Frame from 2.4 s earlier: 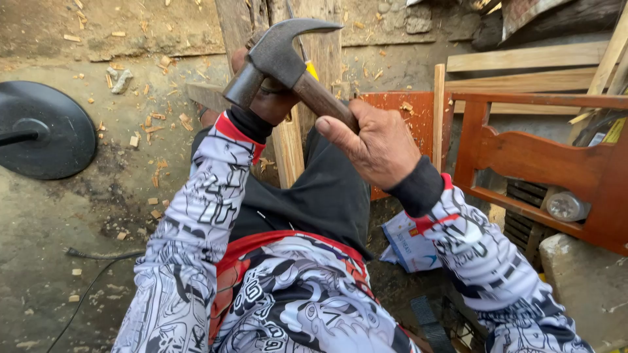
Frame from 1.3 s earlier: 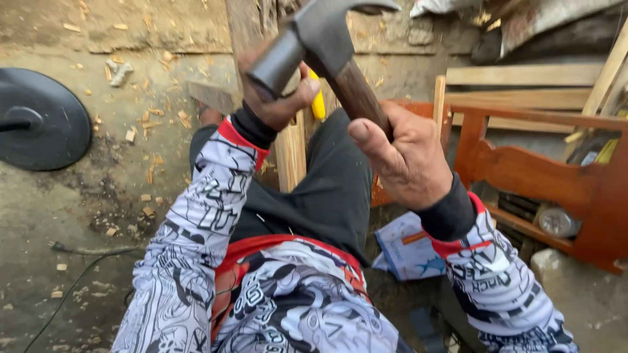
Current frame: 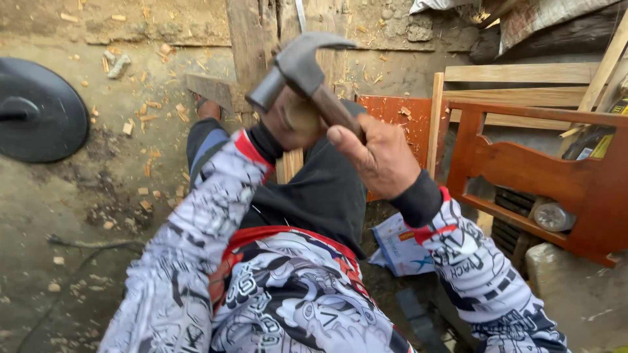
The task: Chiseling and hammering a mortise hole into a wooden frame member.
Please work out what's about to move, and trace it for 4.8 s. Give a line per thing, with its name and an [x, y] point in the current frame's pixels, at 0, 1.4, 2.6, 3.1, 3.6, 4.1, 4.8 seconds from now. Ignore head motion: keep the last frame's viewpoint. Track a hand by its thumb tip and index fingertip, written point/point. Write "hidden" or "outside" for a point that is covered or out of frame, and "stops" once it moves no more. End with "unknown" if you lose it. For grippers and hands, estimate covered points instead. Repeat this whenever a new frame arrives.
claw hammer: [329, 103] [335, 94] [350, 103] [335, 107] [371, 165] [370, 140] [372, 117]
wide chisel with wooden handle: [302, 120] [287, 92] hidden hidden [270, 76] outside outside
left hand: [317, 88]/[314, 58] [322, 98]/[311, 58] [318, 101]/[312, 75] [326, 101]/[314, 75] [317, 85]/[306, 74] outside [346, 17]/[357, 12]
right hand: [334, 134]/[355, 144] [343, 125]/[362, 131] [353, 141]/[367, 146] [347, 136]/[361, 144] [371, 177]/[368, 195] [360, 152]/[359, 175] [365, 124]/[364, 154]

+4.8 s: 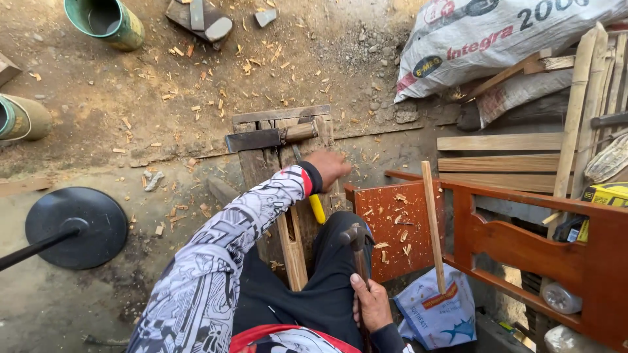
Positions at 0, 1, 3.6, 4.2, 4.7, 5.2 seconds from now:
claw hammer: [360, 265] [392, 306] hidden [415, 262] [397, 260] [390, 251]
narrow chisel with yellow handle: [312, 194] [322, 192] [276, 293] [279, 266] [283, 277] [281, 278]
left hand: [332, 178]/[340, 172] [321, 195]/[321, 192] [278, 236]/[270, 220] [273, 233]/[257, 203] [277, 233]/[260, 203] [278, 230]/[260, 202]
right hand: [355, 276]/[358, 297] [372, 325]/[383, 328] unknown

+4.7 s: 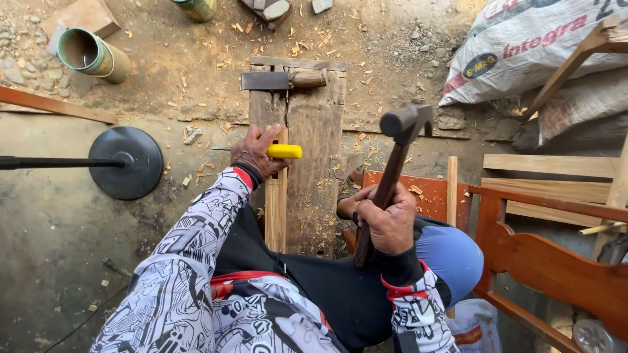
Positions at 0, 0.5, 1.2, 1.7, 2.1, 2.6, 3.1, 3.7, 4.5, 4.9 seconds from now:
claw hammer: [390, 176] [386, 171] [362, 172] [343, 162] [317, 89] [301, 71] [311, 97] [332, 81] [296, 97] [325, 136]
narrow chisel with yellow handle: [270, 151] [270, 153] [243, 86] [269, 87] [277, 74] [277, 79] [284, 98] [268, 88] [264, 95] [267, 140]
left hand: [288, 162]/[278, 127] [290, 159]/[279, 126] [268, 77]/[265, 85] [285, 83]/[285, 75] [298, 76]/[299, 78] [297, 73]/[289, 77] [304, 95]/[298, 95] [297, 84]/[284, 90] [293, 87]/[284, 84] [295, 136]/[283, 142]
right hand: [362, 199]/[366, 197] [358, 187]/[362, 187] [342, 191]/[345, 191] [322, 176]/[329, 175] [309, 113]/[326, 115] [312, 88]/[326, 88] [320, 126]/[332, 119] [322, 115]/[334, 112] [315, 124]/[322, 117] [312, 160]/[316, 155]

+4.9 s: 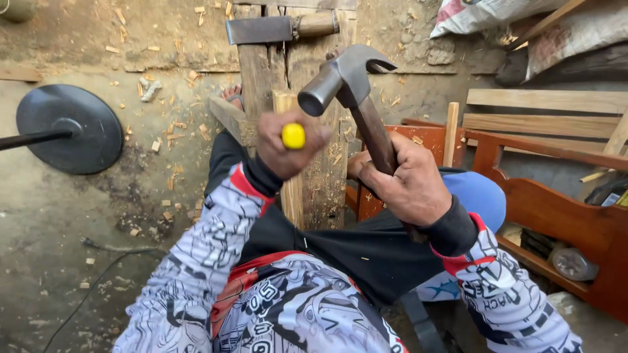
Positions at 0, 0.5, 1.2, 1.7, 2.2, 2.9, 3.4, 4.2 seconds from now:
claw hammer: [373, 132] [340, 107] [453, 20] [331, 91] [380, 20] outside [391, 18] [373, 136]
narrow chisel with yellow handle: [293, 139] [295, 87] [280, 69] [290, 94] [281, 37] [288, 47] [287, 53] [282, 103]
left hand: [330, 131]/[313, 139] [330, 84]/[312, 92] [312, 58]/[295, 72] [314, 96]/[306, 90] [313, 40]/[298, 51] [315, 47]/[302, 58] [311, 59]/[299, 69] [318, 96]/[300, 111]
right hand: [360, 164]/[361, 156] [355, 129]/[372, 129] [432, 43]/[433, 51] [326, 132]/[349, 136] [362, 48]/[377, 59] [349, 18]/[375, 22] [336, 10]/[348, 11] [348, 161]/[356, 157]

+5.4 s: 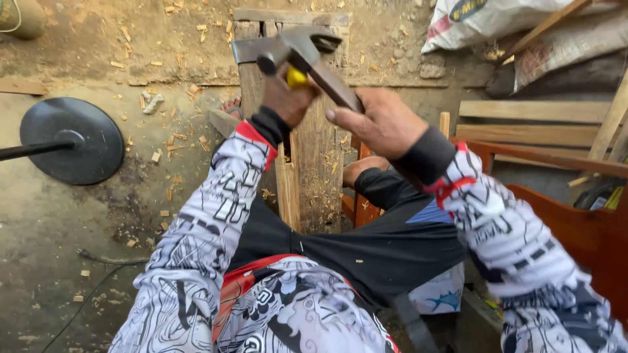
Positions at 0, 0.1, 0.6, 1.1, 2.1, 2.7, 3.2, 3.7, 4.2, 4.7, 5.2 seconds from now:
claw hammer: [336, 88] [343, 93] [348, 48] [406, 41] [316, 64] [324, 83] [351, 122] [396, 47] [387, 23] [379, 145] [404, 133]
narrow chisel with yellow handle: [295, 80] [308, 110] [277, 44] [285, 55] [280, 62] [281, 74] [282, 78] [297, 49] [294, 49] [285, 144] [290, 135]
left hand: [321, 85]/[318, 76] [328, 113]/[316, 101] [306, 40]/[292, 52] [308, 52]/[295, 65] [305, 58]/[296, 61] [303, 76]/[296, 78] [315, 79]/[298, 89] [314, 52]/[304, 56] [315, 68]/[303, 71] [312, 138]/[295, 145] [312, 153]/[289, 145]
right hand: [331, 117]/[346, 125] [332, 126]/[346, 134] [335, 72]/[348, 86] outside [343, 79]/[362, 72] [315, 110]/[339, 120] [335, 143]/[341, 152] [371, 54]/[384, 74] [356, 50]/[367, 58] [366, 156]/[374, 164] [391, 140]/[390, 153]

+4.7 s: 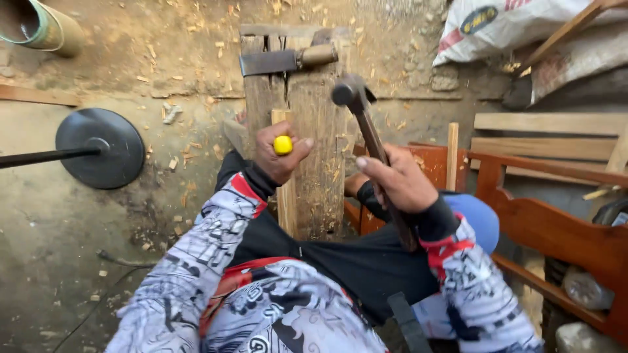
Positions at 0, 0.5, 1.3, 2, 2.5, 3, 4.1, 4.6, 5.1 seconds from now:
claw hammer: [375, 147] [401, 134] [377, 181] [383, 191] [341, 201] [341, 193] [342, 191] [327, 185] [342, 151]
narrow chisel with yellow handle: [283, 146] [287, 137] [283, 123] [318, 180] [314, 187] [296, 125] [270, 151] [295, 180] [284, 180]
left hand: [309, 140]/[292, 147] [308, 155]/[286, 147] [320, 117]/[298, 128] [344, 188]/[327, 177] [330, 187]/[323, 176] [318, 133]/[310, 130] [302, 143]/[288, 152] [316, 179]/[306, 160] [303, 188]/[288, 168]
right hand: [361, 158]/[370, 166] [387, 141]/[388, 155] [348, 195]/[355, 195] [376, 214]/[369, 206] [345, 220]/[346, 200] [335, 201]/[335, 207] [333, 209]/[331, 200] [324, 206]/[331, 183] [335, 147]/[336, 166]

